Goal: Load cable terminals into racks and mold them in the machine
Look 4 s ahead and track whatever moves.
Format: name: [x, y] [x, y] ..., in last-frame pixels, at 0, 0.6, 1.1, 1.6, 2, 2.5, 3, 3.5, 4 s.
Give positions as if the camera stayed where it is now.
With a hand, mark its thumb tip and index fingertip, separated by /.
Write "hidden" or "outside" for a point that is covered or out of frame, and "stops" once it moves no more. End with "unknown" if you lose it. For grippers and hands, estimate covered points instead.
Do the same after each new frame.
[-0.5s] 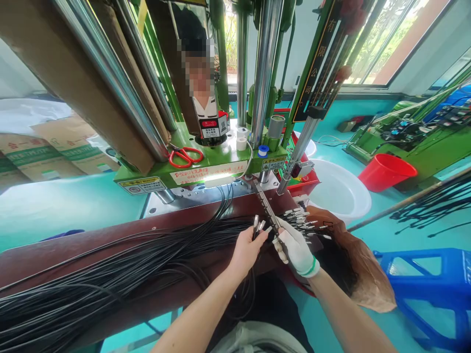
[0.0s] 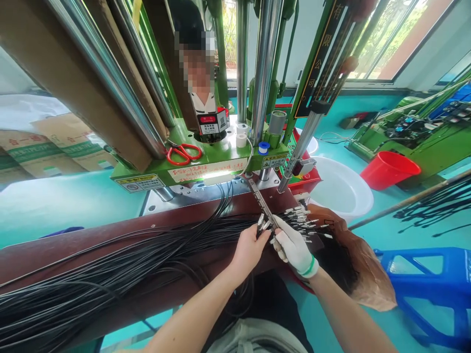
bunch of black cables with metal terminals: [255, 247] [256, 245] [253, 243] [253, 240] [252, 241] [252, 235] stops
left hand: [270, 230]/[269, 236] [270, 226]/[262, 234] [259, 219]/[257, 229] [260, 218]/[253, 225] [258, 220]/[252, 227] [243, 209]/[245, 217] [250, 217]/[246, 227] [251, 217]/[246, 229] [246, 209]/[243, 222]

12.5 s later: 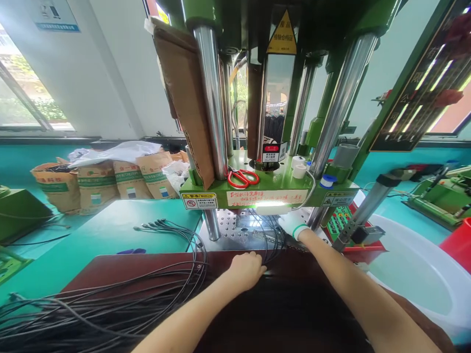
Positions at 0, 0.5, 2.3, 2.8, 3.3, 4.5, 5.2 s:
left hand: [267, 265]/[262, 265] [252, 216]/[249, 213] [263, 211]/[263, 211] [261, 215]/[262, 213] [261, 214]/[262, 214] [257, 225]/[254, 212] [268, 235]/[263, 224]

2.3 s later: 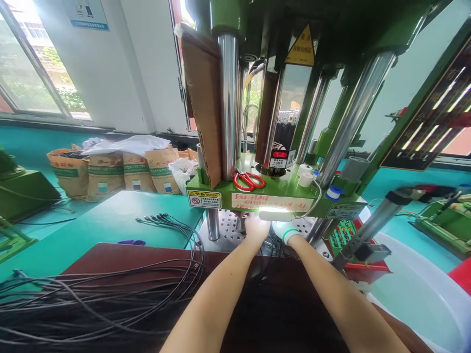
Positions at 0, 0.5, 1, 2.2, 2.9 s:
left hand: [264, 217]/[264, 216] [262, 220]/[263, 218] [262, 219]/[262, 219] [257, 229]/[254, 217] [268, 241]/[263, 229]

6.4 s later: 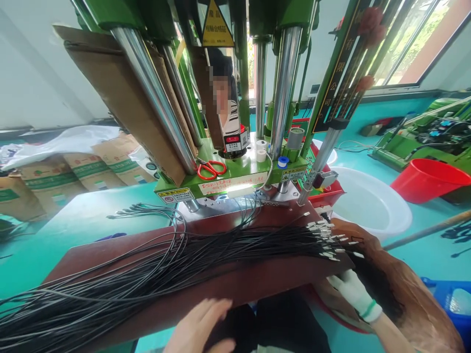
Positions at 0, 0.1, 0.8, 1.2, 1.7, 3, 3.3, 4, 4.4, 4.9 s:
bunch of black cables with metal terminals: hidden hidden hidden hidden [251, 237] [343, 239] [356, 240] [340, 251] [329, 261] [297, 258]
right hand: [329, 268]/[331, 254] [328, 269]/[330, 254] [329, 271]/[330, 262] [342, 295]/[330, 276] [294, 290]/[271, 249] [343, 236]/[328, 219] [344, 238]/[317, 229] [367, 245]/[343, 217] [336, 232]/[310, 220] [292, 224]/[276, 214]

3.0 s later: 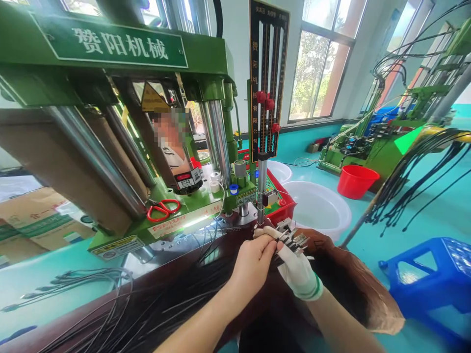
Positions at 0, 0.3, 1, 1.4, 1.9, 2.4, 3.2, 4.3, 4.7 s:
long metal terminal rack: hidden hidden hidden hidden hidden [227, 232] [251, 251] [248, 248] [249, 247]
bunch of black cables with metal terminals: [278, 245] [287, 243] [280, 256] [277, 269] [253, 277] [223, 281] [245, 291] stops
left hand: [274, 241]/[276, 256] [284, 231]/[284, 244] [286, 258]/[285, 262] [286, 269]/[280, 278] [258, 263]/[259, 271] [227, 260]/[228, 263] [260, 272]/[253, 281] [258, 269]/[250, 286] [258, 271]/[250, 285]
right hand: [277, 242]/[268, 231] [278, 244]/[262, 242] [295, 244]/[280, 226] [271, 240]/[255, 235] [243, 244]/[231, 239] [239, 240]/[238, 235] [260, 258]/[253, 258] [262, 261]/[254, 251] [263, 260]/[254, 250]

